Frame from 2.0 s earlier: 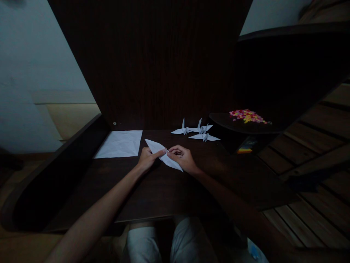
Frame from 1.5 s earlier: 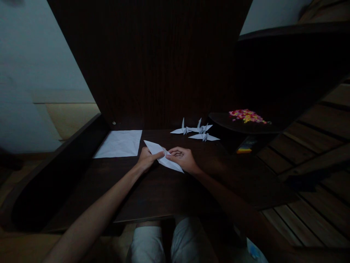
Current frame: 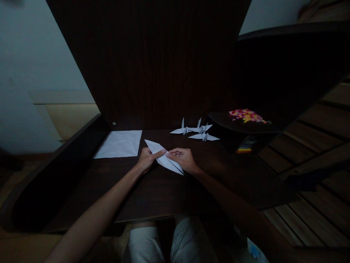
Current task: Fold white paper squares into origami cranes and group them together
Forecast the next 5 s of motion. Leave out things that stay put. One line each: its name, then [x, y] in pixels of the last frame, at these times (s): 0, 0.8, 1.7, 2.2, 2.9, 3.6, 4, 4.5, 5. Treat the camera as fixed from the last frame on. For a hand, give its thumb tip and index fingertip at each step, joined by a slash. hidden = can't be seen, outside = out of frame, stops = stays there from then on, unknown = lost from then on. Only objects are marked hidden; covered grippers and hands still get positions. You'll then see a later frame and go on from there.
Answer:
left hand: [166, 152]/[164, 152] [165, 149]/[162, 153] [162, 146]/[157, 150] [166, 149]/[161, 152] [159, 142]/[160, 147] [165, 150]/[164, 148] [168, 152]/[163, 141] [167, 151]/[166, 144] [167, 152]/[165, 144]
right hand: [167, 156]/[167, 154] [165, 157]/[164, 156] [164, 157]/[164, 158] [164, 159]/[164, 160] [163, 159]/[166, 163] [167, 153]/[168, 156] [169, 151]/[171, 143] [170, 151]/[171, 141] [172, 148]/[173, 147]

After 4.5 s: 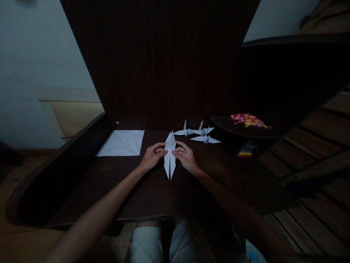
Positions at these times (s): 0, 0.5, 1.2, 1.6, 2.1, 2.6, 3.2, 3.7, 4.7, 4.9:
left hand: [169, 152]/[168, 145] [169, 152]/[168, 145] [169, 152]/[167, 146] [170, 153]/[165, 150] [171, 153]/[165, 151] [171, 154]/[168, 155] [169, 151]/[167, 153] [170, 153]/[170, 154] [170, 151]/[169, 152] [170, 151]/[169, 151]
right hand: [172, 152]/[173, 142] [174, 149]/[175, 148] [173, 152]/[177, 145] [172, 152]/[177, 148] [172, 151]/[177, 151] [172, 151]/[177, 151] [173, 152]/[176, 149] [172, 153]/[174, 152] [172, 152]/[173, 153] [172, 152]/[175, 150]

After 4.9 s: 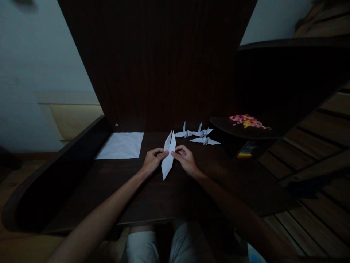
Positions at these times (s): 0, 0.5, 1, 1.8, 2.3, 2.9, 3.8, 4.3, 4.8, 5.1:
left hand: [169, 153]/[168, 153] [169, 154]/[168, 152] [169, 152]/[168, 157] [169, 155]/[165, 148] [166, 158]/[168, 152] [169, 156]/[167, 154] [171, 163]/[170, 150] [170, 156]/[171, 152] [170, 154]/[168, 152] [170, 153]/[168, 155]

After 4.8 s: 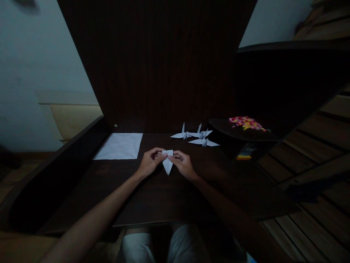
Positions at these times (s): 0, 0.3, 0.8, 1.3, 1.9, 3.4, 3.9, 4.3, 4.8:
partly folded white paper crane: [168, 161] [168, 162] [168, 164] [166, 162] [172, 160] [168, 164] [167, 167] [165, 172] [166, 173]
left hand: [168, 155]/[167, 154] [168, 155]/[166, 156] [167, 155]/[166, 156] [165, 154]/[164, 155] [167, 161]/[169, 154] [167, 160]/[166, 158] [168, 160]/[167, 164] [169, 165]/[168, 166] [169, 165]/[168, 167]

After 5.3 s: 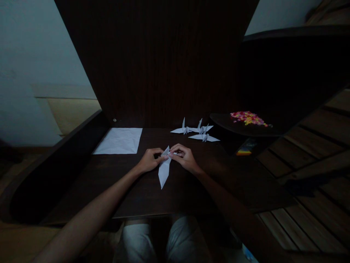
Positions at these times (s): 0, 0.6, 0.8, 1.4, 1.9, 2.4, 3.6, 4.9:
partly folded white paper crane: [165, 165] [166, 164] [166, 164] [167, 163] [166, 163] [166, 162] [163, 155] [163, 158]
left hand: [168, 158]/[167, 158] [168, 157]/[167, 155] [168, 156]/[168, 155] [168, 157]/[166, 157] [166, 156]/[165, 155] [166, 154]/[165, 151] [166, 154]/[165, 148] [165, 157]/[165, 158]
right hand: [170, 156]/[172, 154] [170, 153]/[170, 153] [170, 152]/[170, 154] [170, 154]/[169, 156] [170, 154]/[167, 153] [172, 150]/[172, 149] [174, 145]/[174, 155] [178, 149]/[175, 146]

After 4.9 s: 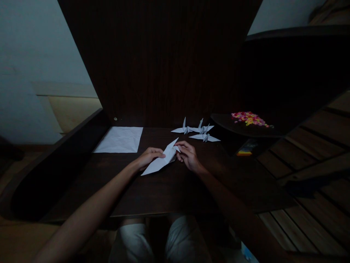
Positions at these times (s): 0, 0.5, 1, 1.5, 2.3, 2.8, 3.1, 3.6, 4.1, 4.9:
partly folded white paper crane: [164, 158] [163, 159] [168, 156] [169, 145] [171, 145] [170, 143] [169, 144] [168, 146] [170, 149] [171, 158]
left hand: [166, 157]/[165, 157] [167, 158]/[166, 159] [167, 155]/[167, 154] [166, 154]/[166, 150] [167, 150]/[166, 148] [167, 151]/[167, 147] [167, 153]/[164, 145] [169, 155]/[166, 151] [169, 154]/[169, 143] [169, 158]/[173, 149]
right hand: [178, 149]/[175, 146] [177, 148]/[178, 150] [176, 145]/[176, 147] [170, 156]/[172, 145] [169, 154]/[172, 150] [171, 150]/[173, 146] [171, 151]/[174, 148] [171, 152]/[175, 145] [171, 152]/[172, 153] [173, 148]/[175, 154]

